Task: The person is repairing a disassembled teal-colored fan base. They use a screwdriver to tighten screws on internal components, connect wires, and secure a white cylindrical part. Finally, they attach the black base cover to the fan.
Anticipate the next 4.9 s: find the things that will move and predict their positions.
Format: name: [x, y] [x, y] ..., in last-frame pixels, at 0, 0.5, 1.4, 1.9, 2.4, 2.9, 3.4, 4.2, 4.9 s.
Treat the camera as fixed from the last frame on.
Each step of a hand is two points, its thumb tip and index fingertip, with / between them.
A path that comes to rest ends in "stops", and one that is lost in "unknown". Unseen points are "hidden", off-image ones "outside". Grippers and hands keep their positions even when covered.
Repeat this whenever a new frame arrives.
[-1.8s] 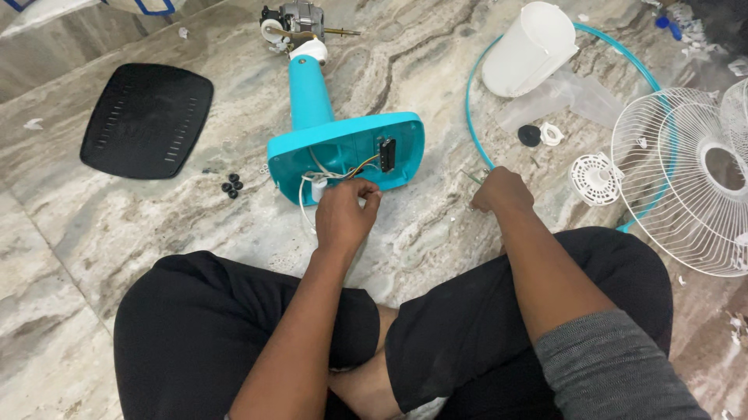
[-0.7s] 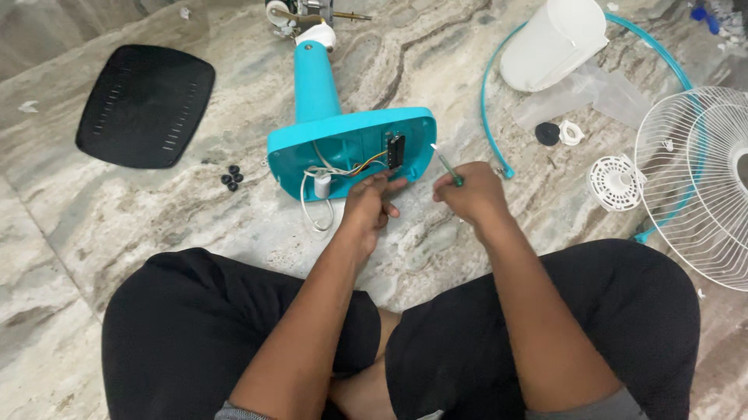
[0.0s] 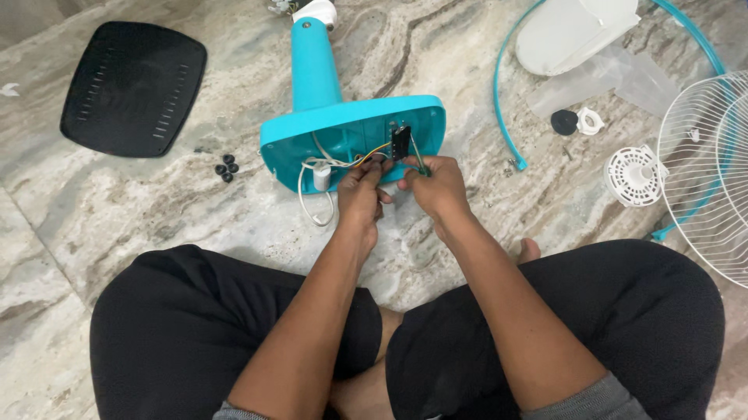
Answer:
green-handled screwdriver: [420, 157] [418, 163] [424, 156] [424, 155] [424, 156] [423, 156] [424, 155] [423, 154] [408, 198]
left hand: [377, 164]/[383, 159] [390, 167]/[392, 161] [391, 172]/[390, 159] [390, 173]/[390, 161] [391, 170]/[391, 160] [391, 171]/[391, 160] [384, 167]/[385, 164] [390, 166]/[382, 162] [393, 167]/[383, 162]
right hand: [407, 172]/[401, 164] [401, 175]/[393, 173] [401, 174]/[405, 168] [397, 170]/[403, 165] [399, 170]/[404, 166] [397, 168]/[405, 168] [398, 167]/[407, 167] [398, 169]/[409, 172] [408, 217]/[415, 211]

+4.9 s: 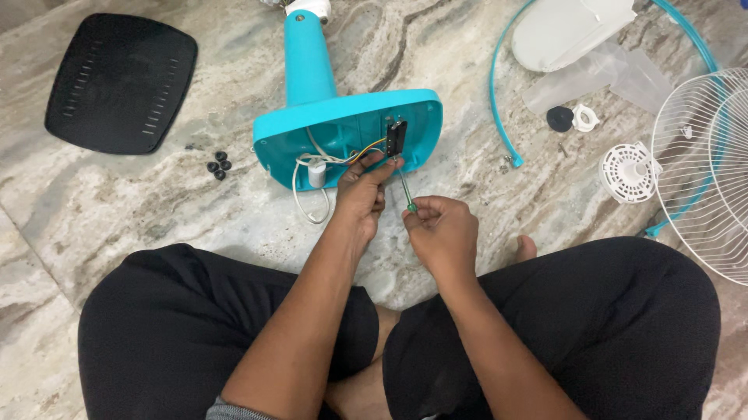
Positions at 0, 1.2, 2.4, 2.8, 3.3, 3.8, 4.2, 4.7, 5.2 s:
right hand: [407, 213]/[414, 206] [402, 206]/[413, 193] [411, 199]/[412, 190] [423, 199]/[415, 189] [409, 205]/[418, 187] [417, 198]/[418, 187] [404, 198]/[417, 187] [411, 201]/[417, 189] [421, 191]/[410, 192]

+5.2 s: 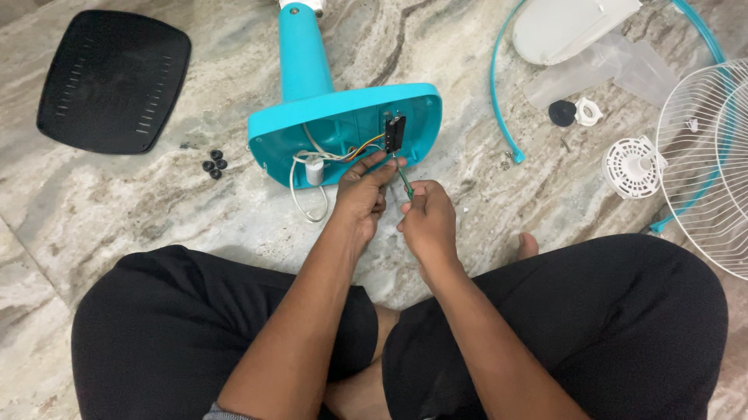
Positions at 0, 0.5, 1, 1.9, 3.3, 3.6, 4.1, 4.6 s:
left hand: [392, 164]/[385, 156] [391, 163]/[384, 154] [387, 159]/[383, 151] [385, 158]/[387, 146] [381, 189]/[381, 178] stops
right hand: [417, 189]/[407, 190] [415, 190]/[404, 193] [400, 202]/[407, 187] [410, 186]/[402, 186] [407, 196]/[407, 188] [405, 194]/[401, 191] stops

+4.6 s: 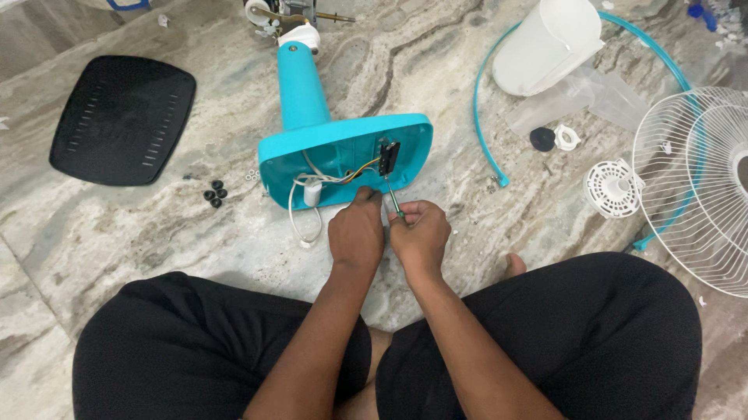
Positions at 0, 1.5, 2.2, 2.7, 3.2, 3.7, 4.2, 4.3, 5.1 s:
right hand: [394, 213]/[402, 211] [397, 207]/[396, 209] [395, 204]/[386, 207] [387, 208]/[394, 206] [394, 210]/[388, 207] [387, 208]/[397, 199] [390, 209]/[392, 205] stops

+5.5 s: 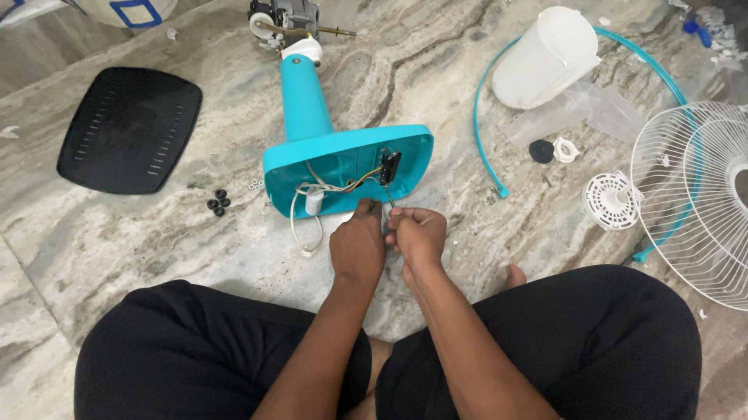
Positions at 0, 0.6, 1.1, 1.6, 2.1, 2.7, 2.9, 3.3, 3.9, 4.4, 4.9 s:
green-handled screwdriver: [390, 204] [392, 207] [392, 204] [394, 217] [395, 222] [391, 204] [390, 202] [397, 216] [420, 213] [411, 213] [406, 219]
left hand: [376, 222]/[376, 208] [376, 224]/[377, 204] [375, 222]/[376, 205] [380, 221]/[378, 216] [377, 223]/[378, 206] [378, 220]/[377, 204] [376, 221]/[376, 206] [379, 216]/[376, 209] [369, 221]/[367, 184] [390, 208]/[376, 190] [384, 207]/[380, 187]
right hand: [393, 212]/[390, 215] [388, 218]/[391, 210] [392, 209]/[392, 209] [394, 204]/[388, 205] [386, 213]/[392, 205] [386, 208]/[389, 203] [386, 208]/[391, 206] [395, 199]/[392, 200] [408, 205]/[411, 199] [400, 206]/[402, 199] [396, 213]/[395, 208]

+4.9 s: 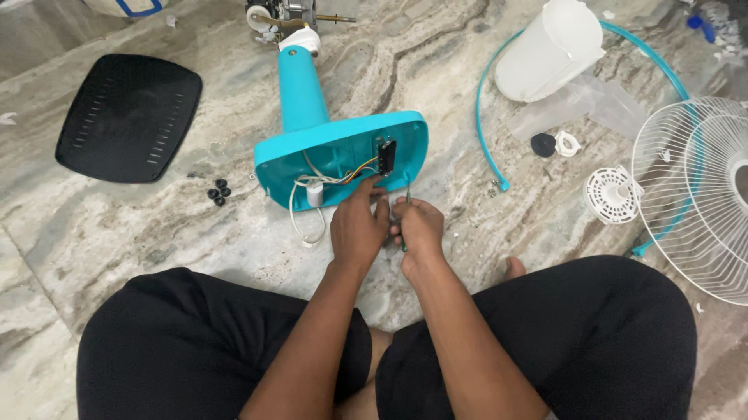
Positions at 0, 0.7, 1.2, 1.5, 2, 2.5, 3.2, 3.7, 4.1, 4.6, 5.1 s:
green-handled screwdriver: [406, 212] [495, 179] [482, 201] [469, 194] [421, 211] [398, 195] [395, 192] [386, 196] [384, 192] [368, 179] [369, 169]
white cylindrical capacitor: [314, 195] [314, 195] [314, 195] [314, 195] [330, 201] [359, 198] [355, 210] [356, 204] [354, 206] [356, 190] [355, 180]
left hand: [383, 200]/[380, 179] [380, 211]/[377, 206] [305, 198]/[300, 187] [318, 203]/[305, 187] [340, 204]/[309, 183] [346, 198]/[334, 183] [351, 198]/[327, 177] [342, 196]/[325, 178] [334, 196]/[331, 182] [353, 215]/[346, 189] [350, 184]/[331, 173]
right hand: [395, 206]/[395, 201] [491, 186]/[498, 188] [493, 210]/[498, 204] [470, 212]/[480, 205] [420, 223]/[416, 222] [370, 207]/[380, 207] [370, 196]/[384, 199] [354, 215]/[368, 210] [358, 216]/[377, 205] [346, 199]/[353, 173] [353, 181]/[353, 156]

